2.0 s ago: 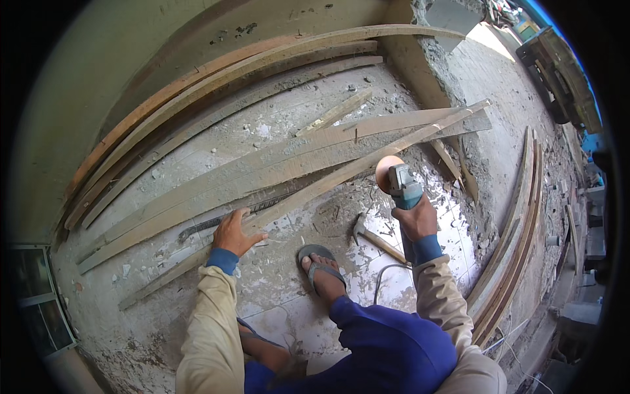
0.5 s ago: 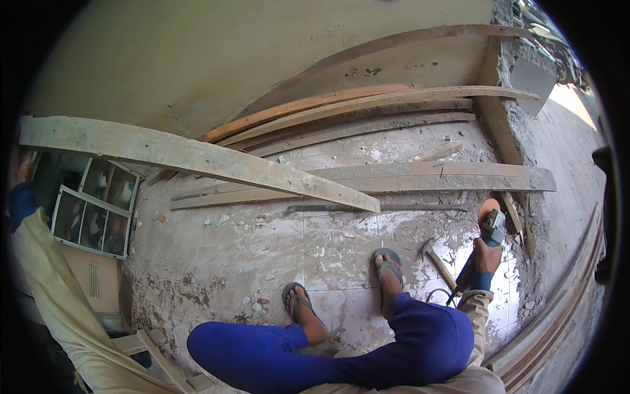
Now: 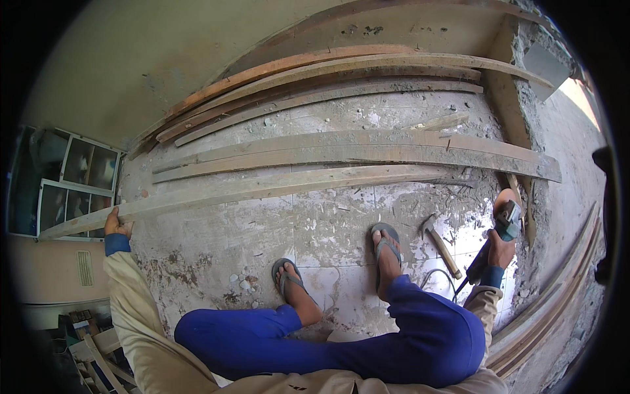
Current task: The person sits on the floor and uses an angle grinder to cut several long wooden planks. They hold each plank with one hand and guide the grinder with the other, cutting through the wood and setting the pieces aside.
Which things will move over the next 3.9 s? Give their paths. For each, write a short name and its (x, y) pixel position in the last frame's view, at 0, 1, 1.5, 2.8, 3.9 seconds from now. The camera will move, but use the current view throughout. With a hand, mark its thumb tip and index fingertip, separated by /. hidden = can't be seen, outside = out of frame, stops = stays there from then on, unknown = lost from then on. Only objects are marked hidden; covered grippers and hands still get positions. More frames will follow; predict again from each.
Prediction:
long narrow wooden plank: (231, 190) (358, 202) (363, 223) (358, 209) (367, 209)
teal angle grinder: (502, 232) (480, 239) (503, 251) (439, 236) (453, 231)
left hand: (115, 205)/(117, 204) (285, 226)/(286, 210) (262, 243)/(264, 229) (335, 218)/(333, 205) (335, 219)/(333, 205)
right hand: (491, 231)/(501, 230) (469, 242)/(481, 241) (491, 252)/(501, 255) (431, 253)/(446, 239) (442, 245)/(461, 238)

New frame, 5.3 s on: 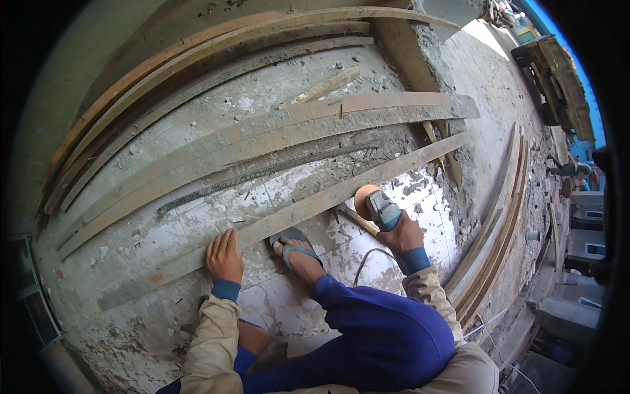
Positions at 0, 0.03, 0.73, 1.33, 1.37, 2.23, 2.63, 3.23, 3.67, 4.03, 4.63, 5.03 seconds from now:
long narrow wooden plank: (271, 225) (271, 224) (267, 222) (269, 217) (269, 216) (278, 213) (283, 216) (280, 214) (284, 200) (275, 212) (280, 211) (274, 216)
teal angle grinder: (387, 215) (387, 215) (393, 212) (371, 216) (373, 213) (435, 197) (415, 197) (432, 206) (415, 204) (394, 200) (405, 191) (420, 197)
left hand: (239, 253)/(234, 230) (239, 253)/(233, 230) (236, 245)/(225, 231) (235, 241)/(227, 225) (235, 241)/(226, 226) (233, 242)/(222, 227) (227, 242)/(226, 233) (247, 248)/(247, 220) (225, 240)/(228, 216) (250, 233)/(247, 208) (255, 230)/(254, 212) (243, 239)/(241, 224)
right hand: (380, 233)/(398, 219) (379, 234)/(397, 220) (386, 233)/(402, 219) (367, 236)/(384, 221) (369, 233)/(387, 219) (423, 207)/(433, 197) (405, 208)/(417, 201) (420, 209)/(429, 210) (403, 214)/(414, 209) (384, 214)/(400, 203) (395, 204)/(410, 195) (408, 207)/(421, 201)

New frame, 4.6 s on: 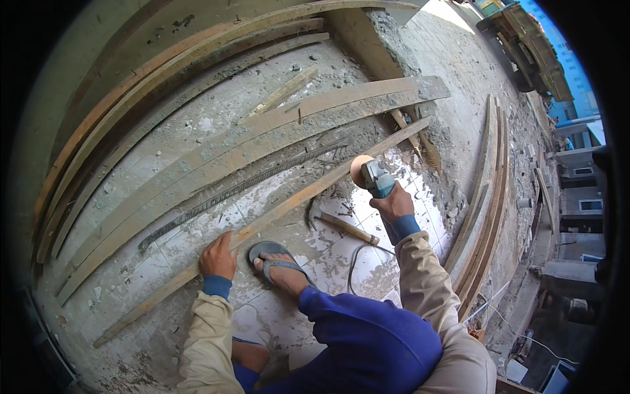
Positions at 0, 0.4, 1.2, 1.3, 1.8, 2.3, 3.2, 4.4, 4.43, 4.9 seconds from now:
long narrow wooden plank: (256, 228) (252, 232) (245, 229) (238, 236) (234, 240) (237, 240) (233, 248) (240, 250) stops
teal angle grinder: (381, 185) (398, 189) (381, 204) (380, 206) (371, 209) (364, 206) (375, 194) (370, 195) (370, 194) (388, 193)
left hand: (235, 250)/(230, 232) (225, 261)/(221, 246) (237, 251)/(229, 229) (222, 260)/(216, 237) (247, 245)/(235, 222) (231, 256)/(226, 241) (237, 258)/(227, 243) (242, 264)/(231, 243) stops
right hand: (373, 201)/(388, 189) (387, 202)/(400, 192) (370, 217)/(385, 208) (371, 219)/(385, 208) (362, 224)/(377, 212) (357, 222)/(372, 207) (366, 208)/(380, 199) (363, 214)/(380, 200) (363, 213)/(379, 200) (378, 208)/(393, 199)

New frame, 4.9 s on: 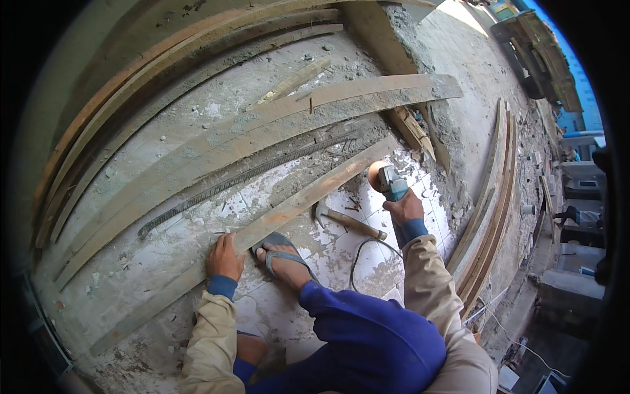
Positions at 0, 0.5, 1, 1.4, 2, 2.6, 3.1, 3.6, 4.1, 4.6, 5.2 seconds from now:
teal angle grinder: (396, 189) (394, 173) (399, 168) (387, 174) (394, 167) (365, 198) (354, 195) (366, 181) (351, 194) (364, 182) (382, 162)
left hand: (243, 256)/(232, 234) (241, 255)/(232, 234) (235, 256)/(226, 233) (228, 260)/(219, 237) (228, 262)/(218, 239) (230, 257)/(223, 242) stops
right hand: (385, 205)/(400, 196) (386, 188)/(398, 180) (390, 180)/(400, 177) (378, 190)/(390, 183) (382, 178)/(394, 179) (360, 216)/(376, 201) (348, 213)/(366, 199) (360, 200)/(376, 185) (348, 214)/(364, 199) (356, 201)/(373, 188) (373, 177)/(386, 168)

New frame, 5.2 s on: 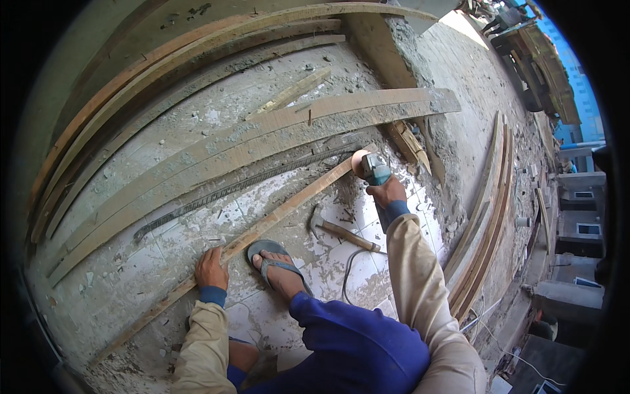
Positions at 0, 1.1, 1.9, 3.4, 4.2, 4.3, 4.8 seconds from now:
teal angle grinder: (378, 174) (396, 165) (386, 183) (376, 210) (366, 238) (365, 237) (371, 219)
left hand: (225, 265)/(219, 248) (225, 266)/(219, 248) (234, 274)/(225, 249) (359, 251)/(353, 255) (360, 271)/(354, 267) (359, 274)/(347, 262) (294, 265)/(285, 245)
right hand: (368, 190)/(381, 181) (384, 178)/(394, 178) (378, 201)/(390, 190) (368, 201)/(366, 206) (373, 227)/(361, 226) (372, 226)/(359, 228) (374, 213)/(363, 216)

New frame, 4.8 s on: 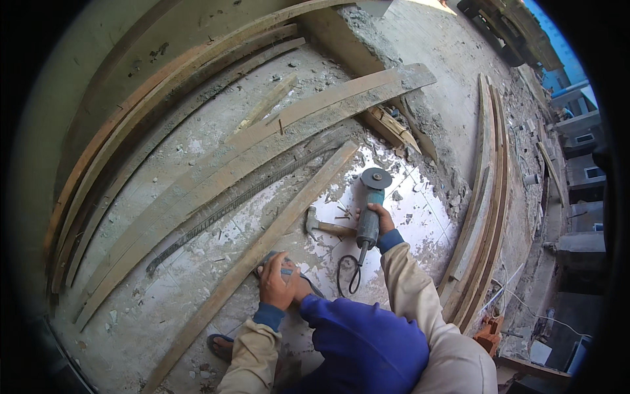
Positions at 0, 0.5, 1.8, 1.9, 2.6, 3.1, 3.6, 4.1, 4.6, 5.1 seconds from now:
long narrow wooden plank: (251, 259) (229, 261) (210, 286) (210, 282) (433, 233) (489, 238) (477, 238) (490, 137) stops
teal angle grinder: (371, 211) (380, 204) hidden hidden (395, 229) (395, 229) (395, 229) (395, 229) hidden hidden
left hand: (298, 271)/(285, 253) (218, 318)/(198, 298) (205, 345)/(195, 344) (184, 348)/(188, 330) (457, 301)/(423, 228) outside outside outside (452, 389)/(451, 373) (153, 233)/(142, 223)
right hand: (369, 204)/(360, 209) (375, 226)/(389, 219) (306, 225)/(292, 216) (351, 208)/(338, 196) (485, 324)/(499, 316) (460, 331)/(470, 330) (455, 291)/(473, 288) (447, 273)/(453, 268) (421, 162)/(423, 148) (238, 177)/(230, 159)

